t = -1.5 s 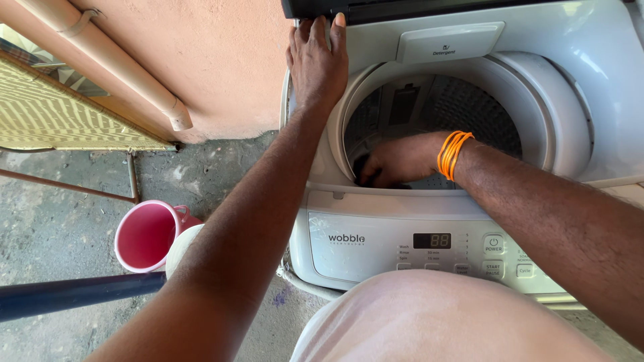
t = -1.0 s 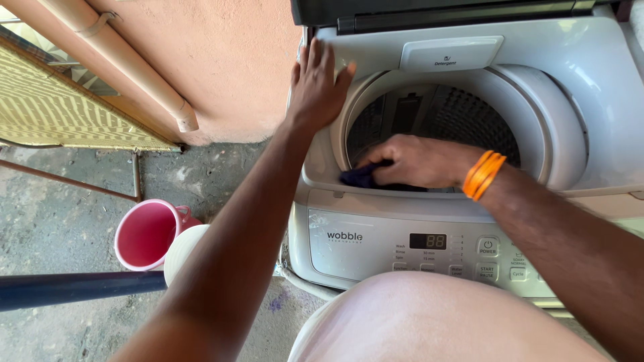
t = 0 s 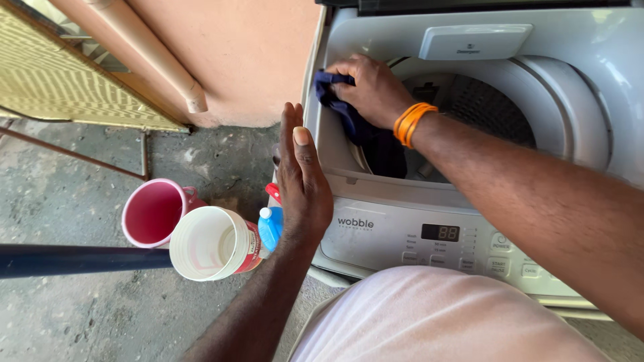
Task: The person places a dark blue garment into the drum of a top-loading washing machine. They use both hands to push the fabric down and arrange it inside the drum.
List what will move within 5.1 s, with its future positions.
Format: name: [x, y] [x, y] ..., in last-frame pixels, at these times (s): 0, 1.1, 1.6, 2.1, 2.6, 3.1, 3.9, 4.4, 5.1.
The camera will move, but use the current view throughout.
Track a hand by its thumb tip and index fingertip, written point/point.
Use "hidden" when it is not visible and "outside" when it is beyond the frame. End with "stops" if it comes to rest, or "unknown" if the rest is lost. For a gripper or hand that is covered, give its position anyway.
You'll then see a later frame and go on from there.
dark blue cloth: [360, 129] [346, 153] [343, 169] [419, 178] [431, 181] [382, 170] [465, 177] [494, 180] [498, 174]
left hand: [301, 133]/[286, 106] [303, 134]/[291, 109] [313, 128]/[304, 109] [373, 124]/[360, 116] [398, 118]/[390, 120] [391, 107]/[384, 112] [391, 110]/[383, 115] [391, 113]/[383, 119] [398, 145]/[384, 147]
right hand: [329, 93]/[323, 79] [345, 150]/[334, 137] [350, 171]/[336, 161] [442, 192]/[427, 187] [440, 185]/[421, 179] [386, 173]/[372, 159] [488, 183]/[476, 184] [526, 188]/[518, 182] [522, 181]/[521, 170]

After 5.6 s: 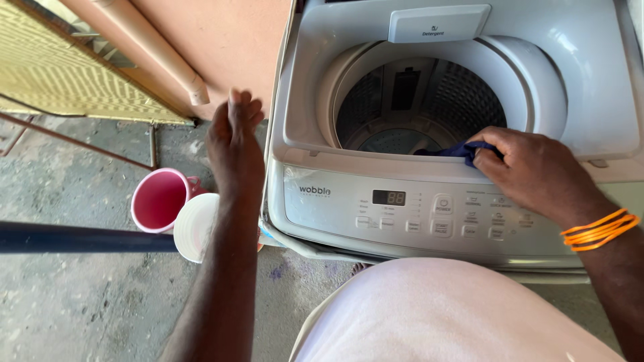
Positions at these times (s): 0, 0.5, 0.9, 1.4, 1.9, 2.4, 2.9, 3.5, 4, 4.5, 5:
dark blue cloth: [463, 152] [468, 155] [469, 157] [468, 156] [460, 152] [456, 158] [402, 158] [455, 163] [490, 148] [506, 146] [529, 123]
left hand: [236, 92]/[250, 90] [312, 171]/[281, 141] [298, 140]/[292, 131] [376, 129]/[367, 148] [380, 128]/[370, 147] [393, 132]/[363, 163] [390, 135]/[374, 155] [386, 132]/[375, 150] stops
right hand: [477, 157]/[476, 148] [475, 159]/[470, 149] [478, 160]/[471, 154] [475, 160]/[470, 152] [473, 156]/[470, 147] [468, 164]/[472, 154] [421, 160]/[432, 170] [489, 164]/[502, 178] [520, 157]/[519, 162] [524, 149]/[546, 166] [573, 126]/[577, 134]

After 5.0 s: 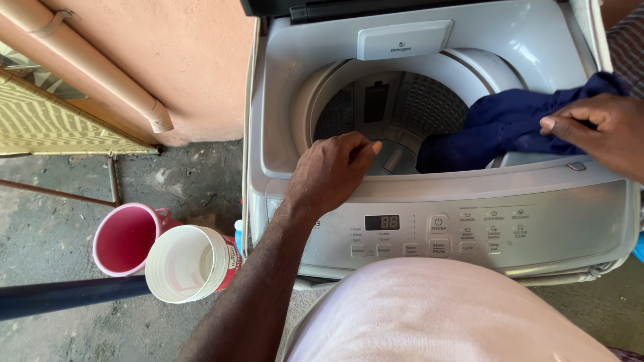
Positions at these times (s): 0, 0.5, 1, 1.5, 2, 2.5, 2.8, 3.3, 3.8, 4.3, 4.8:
dark blue cloth: [503, 123] [470, 91] [478, 117] [474, 69] [475, 71] [501, 89] [512, 118] [517, 123] [488, 99] [472, 74] [486, 84]
left hand: [377, 147]/[365, 163] [376, 147]/[368, 161] [376, 148]/[366, 162] [377, 149]/[368, 165] [377, 149]/[367, 163] [377, 148]/[368, 162] [378, 149]/[367, 163] [381, 152]/[369, 168] [369, 162]/[358, 179] [369, 161]/[354, 179] [369, 163]/[353, 180]
right hand: [545, 123]/[549, 129] [506, 95]/[501, 76] [510, 126]/[512, 118] [517, 73]/[529, 32] [530, 49]/[549, 19] [562, 102]/[565, 95] [577, 136]/[579, 130] [581, 139]/[581, 129] [541, 88]/[539, 87] [545, 30]/[544, 30] [559, 75]/[556, 71]

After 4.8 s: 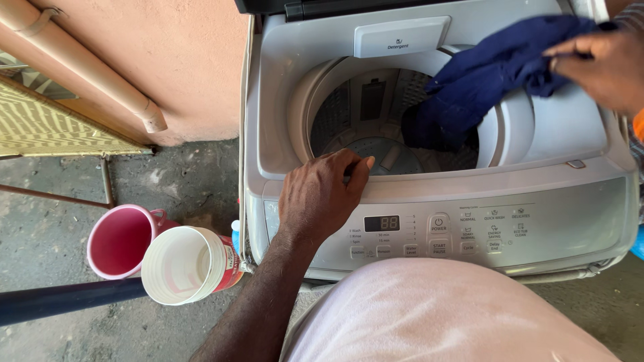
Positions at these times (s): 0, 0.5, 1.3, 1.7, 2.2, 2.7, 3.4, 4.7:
dark blue cloth: [488, 80] [520, 120] [472, 156] [462, 162] [483, 139] [460, 113] [446, 98] [425, 91]
right hand: [563, 71]/[560, 67] [583, 135]/[575, 133] [487, 174]/[490, 157] [487, 172]/[481, 164] [502, 128]/[500, 120] [487, 124]/[493, 104] [464, 112]/[480, 74] [436, 97]/[454, 41]

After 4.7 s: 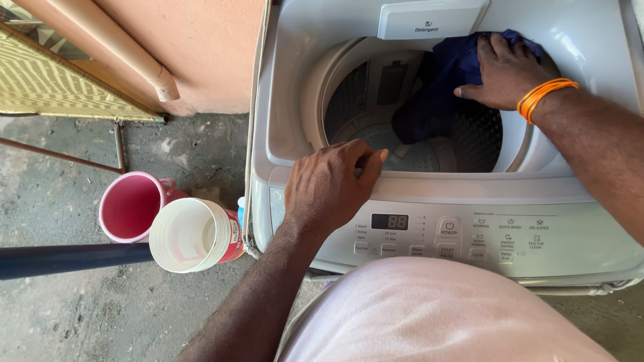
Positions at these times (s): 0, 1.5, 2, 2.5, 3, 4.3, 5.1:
dark blue cloth: [448, 85] [488, 142] [484, 153] [483, 144] [479, 171] [474, 170] hidden
right hand: [458, 93]/[484, 34] [512, 153]/[542, 146] [506, 162]/[530, 153] [508, 165]/[534, 155] [487, 187]/[506, 192] [475, 187]/[504, 190] [382, 165]/[390, 179]

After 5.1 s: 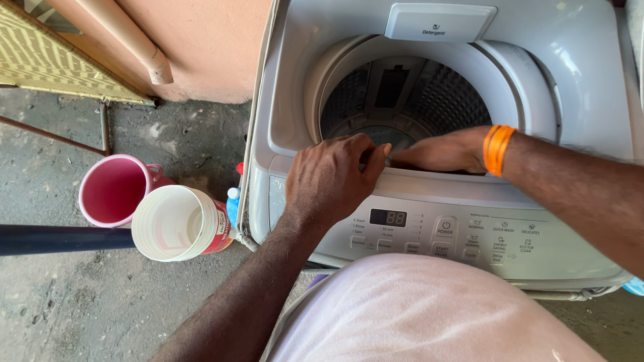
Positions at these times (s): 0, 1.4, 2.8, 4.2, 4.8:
dark blue cloth: hidden [325, 83] [451, 164] hidden hidden
right hand: [383, 158]/[388, 173] [338, 63]/[341, 63] [457, 163]/[471, 183] [323, 120]/[328, 168] [400, 165]/[414, 175]

